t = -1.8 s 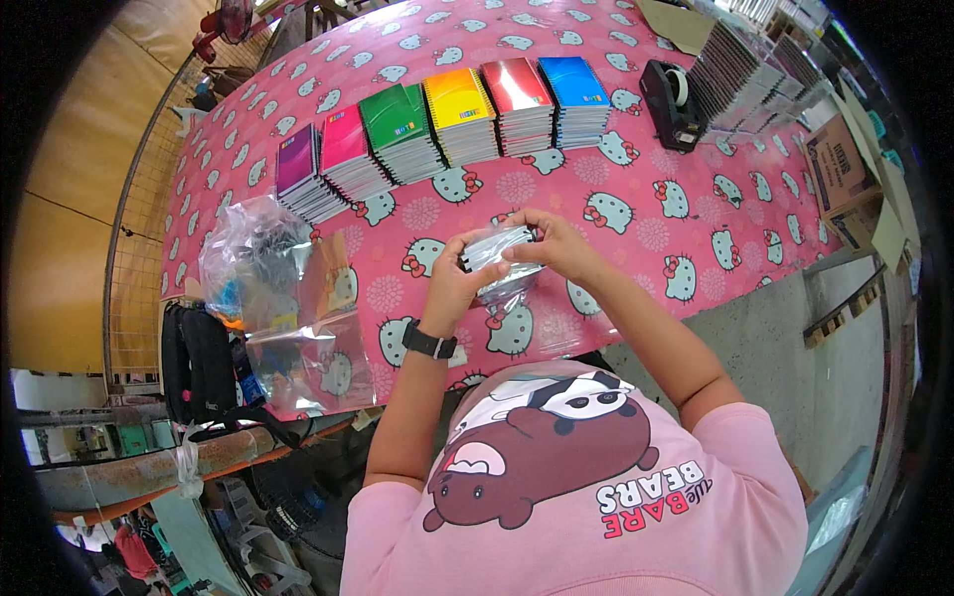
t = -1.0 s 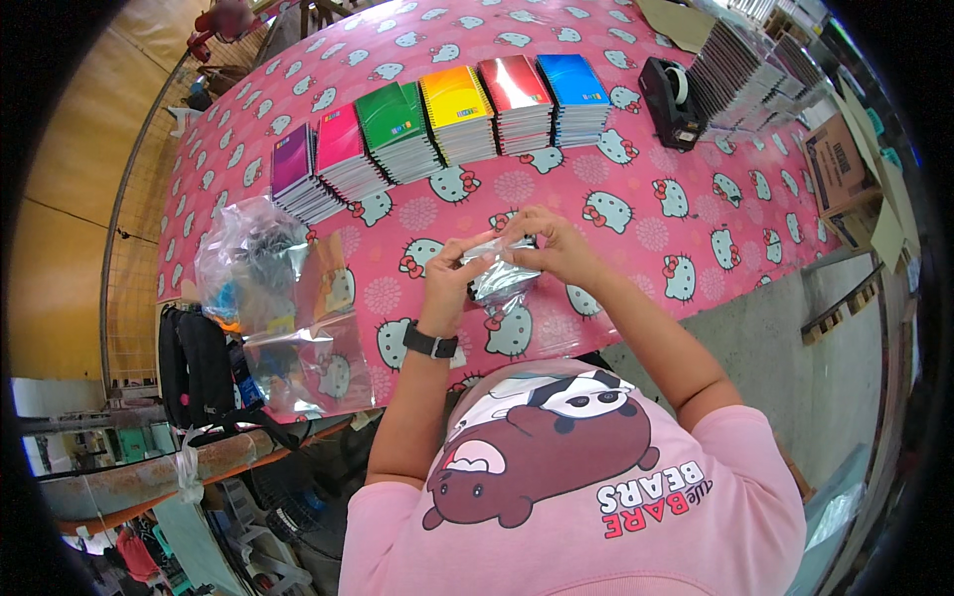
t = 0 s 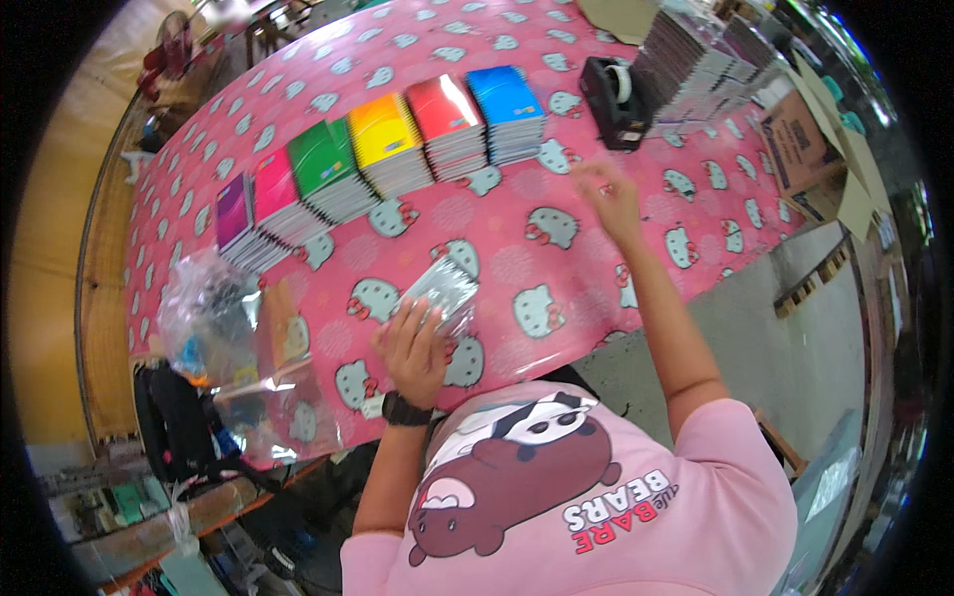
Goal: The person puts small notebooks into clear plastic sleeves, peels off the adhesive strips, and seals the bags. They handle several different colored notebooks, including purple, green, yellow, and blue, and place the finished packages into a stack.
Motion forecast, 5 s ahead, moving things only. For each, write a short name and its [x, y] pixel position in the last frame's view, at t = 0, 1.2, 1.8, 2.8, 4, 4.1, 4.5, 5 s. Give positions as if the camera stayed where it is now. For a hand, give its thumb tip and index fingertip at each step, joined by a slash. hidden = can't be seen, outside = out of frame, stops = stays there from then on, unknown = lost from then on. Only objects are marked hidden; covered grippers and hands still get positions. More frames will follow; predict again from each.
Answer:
plastic-wrapped notebook bundle: [440, 295] [440, 290] [441, 293] [468, 307] [463, 300] [464, 300] [452, 310] [451, 312]
left hand: [439, 333]/[442, 311] [447, 323]/[438, 306] [442, 315]/[401, 280] [477, 342]/[467, 294] [418, 354]/[369, 302] [421, 353]/[358, 300] [455, 361]/[391, 305] [440, 376]/[409, 322]
right hand: [579, 183]/[576, 171] [522, 243]/[516, 249] [458, 299]/[475, 315] [494, 285]/[478, 298] [501, 330]/[485, 262] [495, 332]/[483, 263] [511, 337]/[504, 277] [529, 336]/[471, 323]

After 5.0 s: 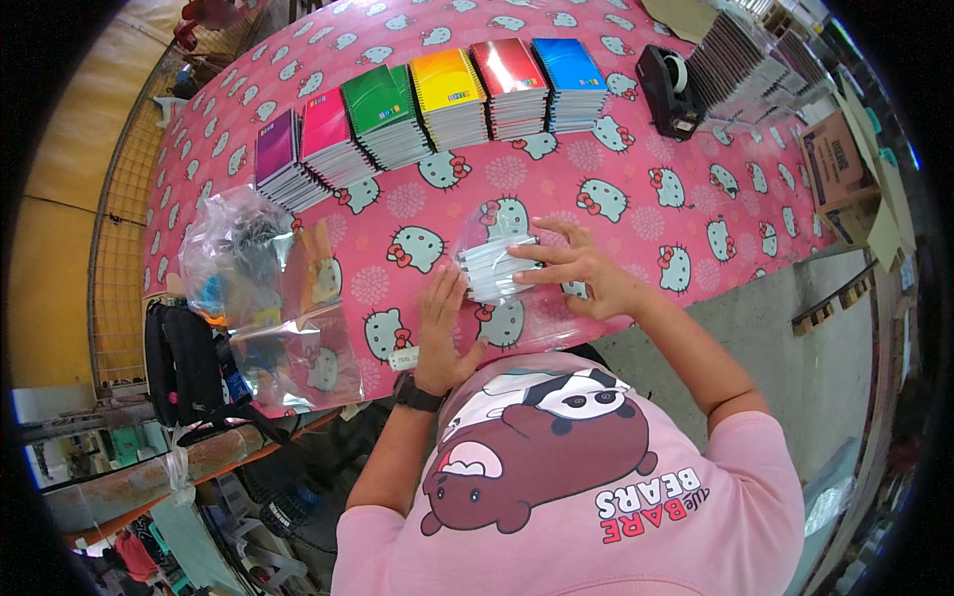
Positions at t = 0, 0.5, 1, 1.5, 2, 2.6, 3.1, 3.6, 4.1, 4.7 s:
left hand: [478, 335]/[454, 274] [473, 331]/[498, 280] [482, 327]/[515, 281] [470, 330]/[503, 284] [475, 327]/[505, 282] [479, 329]/[512, 278] [481, 311]/[502, 267] [485, 273]/[465, 232] [491, 247]/[472, 204] [501, 273]/[469, 210]
right hand: [574, 301]/[520, 280] [577, 308]/[511, 298] [543, 269]/[503, 248] [690, 102]/[694, 108] [682, 132]/[682, 140] [506, 269]/[527, 258] [554, 280]/[557, 244] [515, 240]/[519, 234] [509, 248]/[504, 232] [503, 233]/[503, 234]

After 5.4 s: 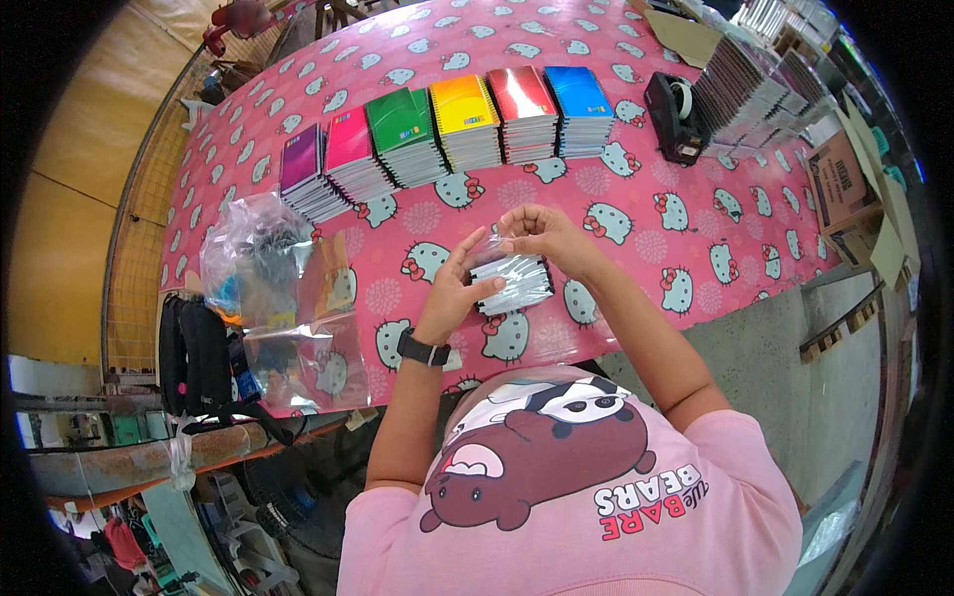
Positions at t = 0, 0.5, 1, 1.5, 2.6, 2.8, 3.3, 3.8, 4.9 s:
plastic-wrapped notebook bundle: [510, 282] [511, 284] [509, 279] [511, 281] [509, 283] [508, 284] [498, 286] [490, 294] [500, 292]
left hand: [505, 281]/[484, 231] [506, 283]/[499, 256] [497, 288]/[490, 253] [507, 282]/[502, 250] [502, 301]/[503, 287] [497, 290]/[482, 257] [500, 312]/[486, 274] [519, 343]/[503, 292] [515, 341]/[514, 289]
right hand: [505, 243]/[501, 228] [517, 259]/[516, 253] [525, 283]/[522, 260] [521, 262]/[517, 251] [517, 304]/[523, 295] [511, 301]/[523, 286] [503, 269]/[510, 262] [711, 141]/[716, 141] [522, 252]/[541, 251]

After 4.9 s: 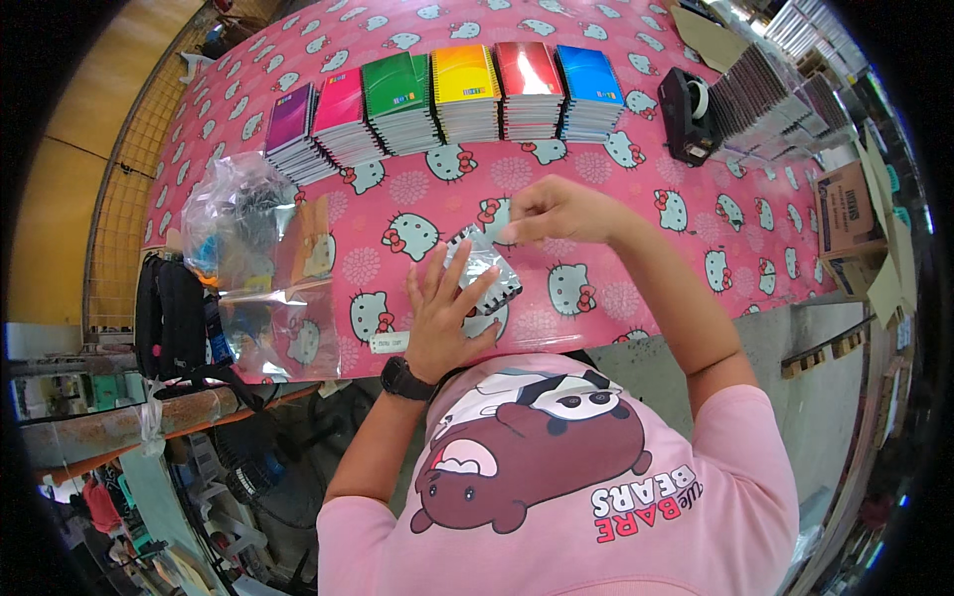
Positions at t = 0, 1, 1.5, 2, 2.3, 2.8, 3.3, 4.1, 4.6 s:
plastic-wrapped notebook bundle: [481, 273] [490, 275] [563, 238] [829, 91] [807, 80] hidden hidden hidden hidden
left hand: [492, 325]/[495, 272] [488, 319]/[514, 263] [555, 205]/[516, 175] [593, 232]/[578, 196] [578, 245]/[564, 214] [489, 233]/[484, 229] [321, 214]/[314, 220] [328, 214]/[322, 218] [272, 238]/[272, 237]
right hand: [508, 234]/[528, 236] [500, 259]/[521, 267] [562, 292]/[594, 227] [816, 111]/[839, 104] [807, 94]/[817, 85] [727, 125]/[728, 117] [535, 248]/[530, 243] [535, 243]/[533, 238] [538, 241]/[536, 237]

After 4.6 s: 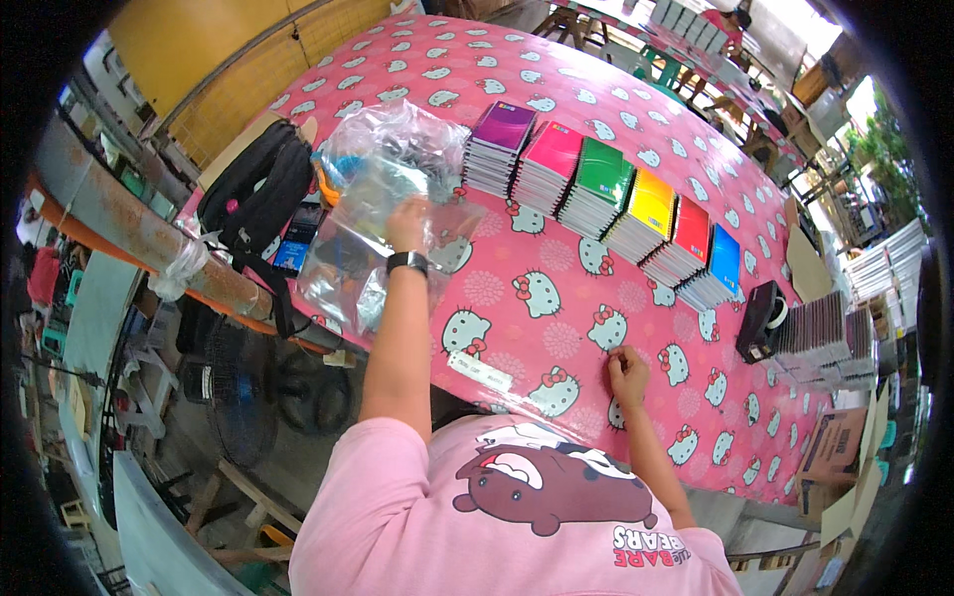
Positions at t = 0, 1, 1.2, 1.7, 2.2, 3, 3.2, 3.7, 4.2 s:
clear plastic sheet: [391, 246] [598, 354] [598, 340] [599, 367] stops
purple spiral notebooks: [504, 127] [504, 127] [504, 127] [495, 130] [546, 240] [562, 339] [556, 364] [576, 310] [579, 312]
pink spiral notebooks: [553, 148] [553, 148] [553, 148] [553, 148] [553, 148] [543, 152] [588, 311] [561, 346] [569, 351]
left hand: [411, 204]/[408, 203] [528, 348]/[541, 314] [526, 305]/[541, 270] [478, 159]/[492, 136] [520, 255]/[522, 240] [546, 338]/[551, 330] [548, 320]/[559, 332] [546, 342]/[547, 331] [555, 338]/[557, 331]
right hand: [614, 357]/[613, 353] [593, 367]/[613, 339] [590, 364]/[617, 338] [601, 349]/[631, 327] [590, 226]/[592, 183] [546, 173]/[545, 161] [604, 284]/[601, 274] [589, 197]/[595, 185] [603, 190]/[603, 185]

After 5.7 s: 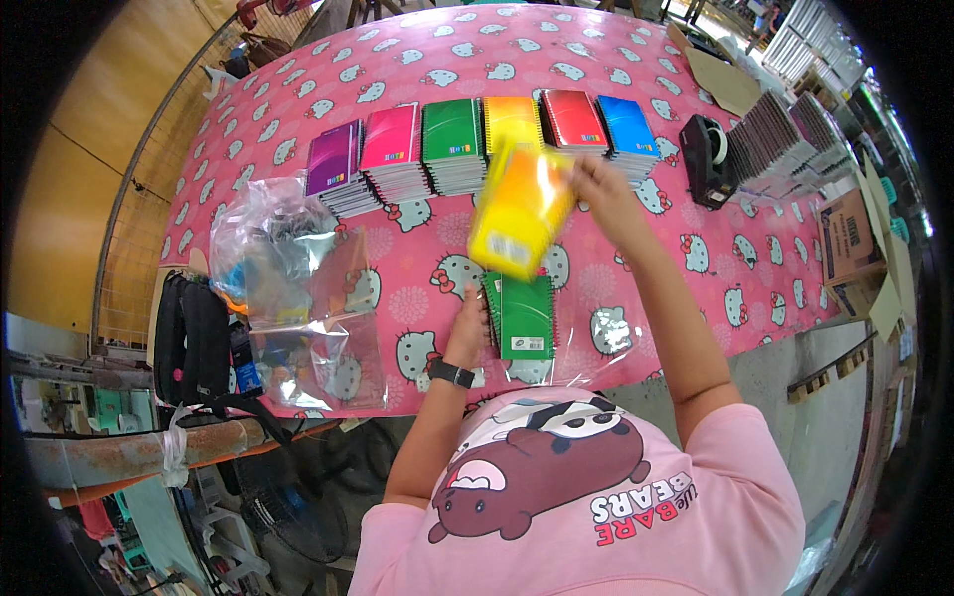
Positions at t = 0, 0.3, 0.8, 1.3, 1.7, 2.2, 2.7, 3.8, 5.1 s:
yellow spiral notebooks: [520, 210] [521, 317] [526, 316] [529, 314] [518, 267] [516, 265] [518, 266] hidden hidden
red spiral notebooks: [572, 118] [572, 118] [572, 119] [574, 109] [525, 322] [524, 318] [525, 320] hidden hidden
blue spiral notebooks: [628, 125] [628, 125] [628, 125] [628, 125] [628, 125] [624, 125] [649, 121] [573, 284] [568, 275]
left hand: [475, 286]/[502, 296] [513, 313]/[505, 294] [514, 307]/[508, 296] [512, 301]/[509, 294] [500, 296]/[506, 291] [510, 309]/[503, 294] [509, 305]/[505, 293] [541, 320]/[530, 259] [551, 322]/[529, 270]
right hand: [557, 178]/[551, 177] [548, 211]/[554, 195] [584, 151]/[582, 136] [596, 127]/[598, 121] [531, 274]/[530, 265] [637, 162]/[642, 137] [661, 136]/[665, 125] [563, 325]/[570, 257] [563, 324]/[570, 266]

